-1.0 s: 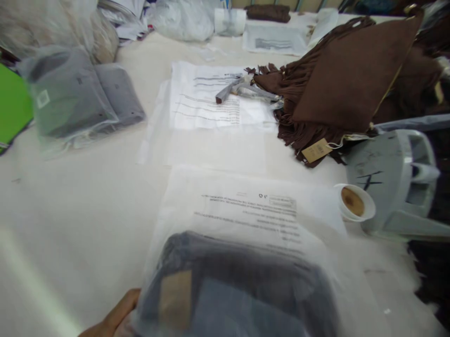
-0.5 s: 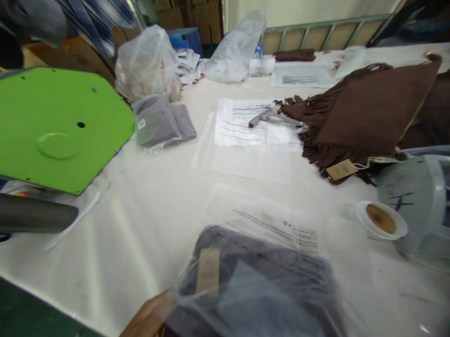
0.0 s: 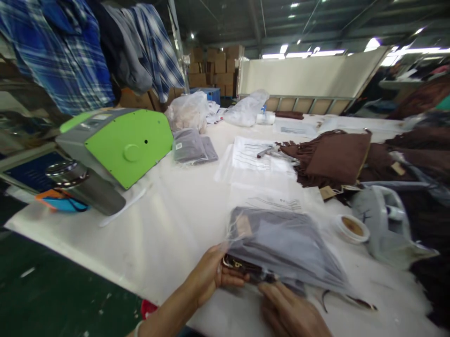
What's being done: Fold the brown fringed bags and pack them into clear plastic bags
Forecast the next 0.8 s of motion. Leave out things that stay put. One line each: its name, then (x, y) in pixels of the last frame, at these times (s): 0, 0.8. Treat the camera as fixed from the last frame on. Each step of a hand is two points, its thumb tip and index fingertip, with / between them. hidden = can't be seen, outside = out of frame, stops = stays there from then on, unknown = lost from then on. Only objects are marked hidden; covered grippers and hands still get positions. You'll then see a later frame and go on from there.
brown fringed bag: (281, 248) (257, 221)
clear plastic bag: (281, 242) (250, 225)
left hand: (234, 240)/(243, 253) (211, 259)/(209, 271)
right hand: (260, 299)/(252, 289) (238, 246)/(236, 240)

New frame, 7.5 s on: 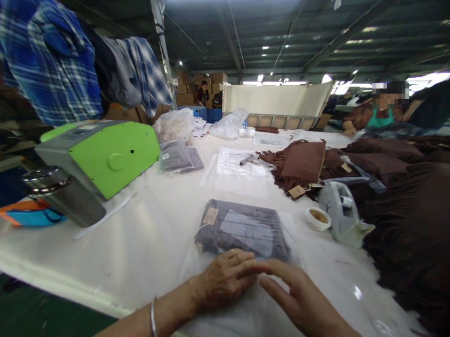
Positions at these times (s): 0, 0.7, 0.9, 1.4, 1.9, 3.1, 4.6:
brown fringed bag: (243, 231) (243, 231) (243, 231) (243, 231) (241, 239) (241, 231) (233, 235)
clear plastic bag: (243, 245) (247, 254) (245, 254) (243, 239) (244, 244) (235, 238) (238, 242)
left hand: (252, 284)/(259, 276) (208, 314)/(214, 269) (193, 317)/(207, 274) (192, 234)/(191, 247) (194, 221)/(194, 224) (243, 262)/(258, 242) (250, 266)/(253, 238)
right hand: (267, 284)/(255, 273) (294, 305)/(284, 280) unknown

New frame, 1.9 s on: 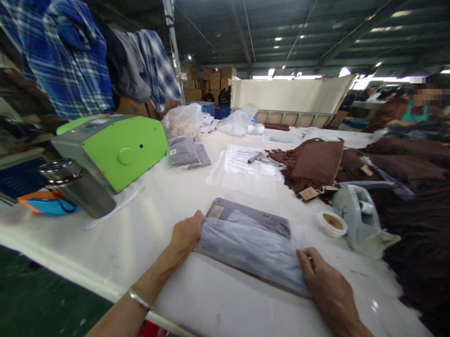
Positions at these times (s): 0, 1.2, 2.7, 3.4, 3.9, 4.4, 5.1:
brown fringed bag: (250, 242) (249, 233) (241, 236) (248, 234) (241, 233) (239, 238) (232, 232)
clear plastic bag: (251, 245) (242, 238) (245, 243) (245, 238) (240, 238) (249, 242) (246, 235)
left hand: (201, 218)/(200, 221) (249, 263)/(266, 245) (257, 269)/(261, 240) (250, 251)/(255, 237) (246, 248)/(250, 248) (264, 266)/(254, 264) (264, 257)/(263, 255)
right hand: (301, 255)/(302, 263) (392, 214)/(388, 221) (361, 203)/(360, 198) (387, 206)/(391, 209) (392, 255)/(405, 256) unknown

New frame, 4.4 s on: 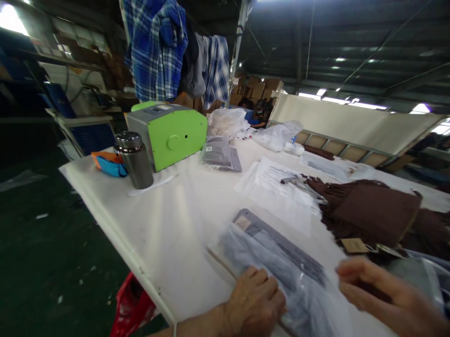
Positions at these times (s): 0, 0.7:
clear plastic bag: (273, 271) (270, 261)
left hand: (287, 309)/(276, 301) (286, 297)/(285, 293)

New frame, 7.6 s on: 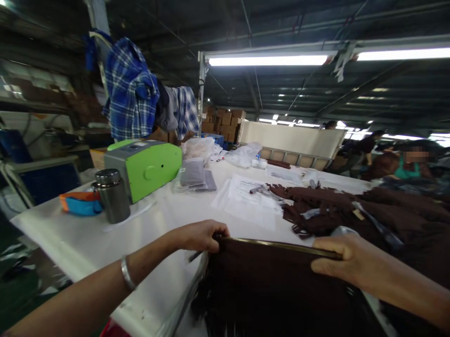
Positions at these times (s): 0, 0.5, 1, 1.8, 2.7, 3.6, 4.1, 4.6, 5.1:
brown fringed bag: (278, 288) (269, 276) (262, 284) (262, 279) (261, 279) (256, 272) (258, 276) (260, 276) (255, 271)
left hand: (214, 248)/(227, 245) (224, 271)/(229, 271) (209, 313)/(212, 270) (203, 244)/(208, 243) (167, 290)/(171, 288) (164, 291)/(170, 288) (162, 290)/(170, 287) (166, 287)/(171, 284) (166, 286)/(170, 285)

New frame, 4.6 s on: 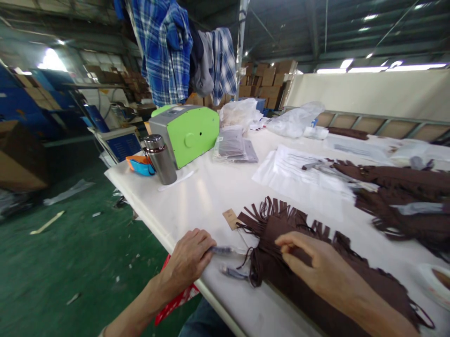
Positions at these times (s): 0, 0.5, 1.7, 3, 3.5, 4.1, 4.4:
brown fringed bag: (327, 276) (322, 271) (327, 267) (330, 280) (327, 275) stops
left hand: (211, 250)/(216, 249) (211, 250)/(215, 249) (236, 245)/(240, 248) (292, 334)/(301, 283) (268, 212)/(260, 209) (281, 215)/(274, 203) (277, 213)/(271, 203)
right hand: (287, 257)/(276, 249) (261, 252)/(252, 249) (255, 229)/(248, 205) (291, 245)/(286, 247) stops

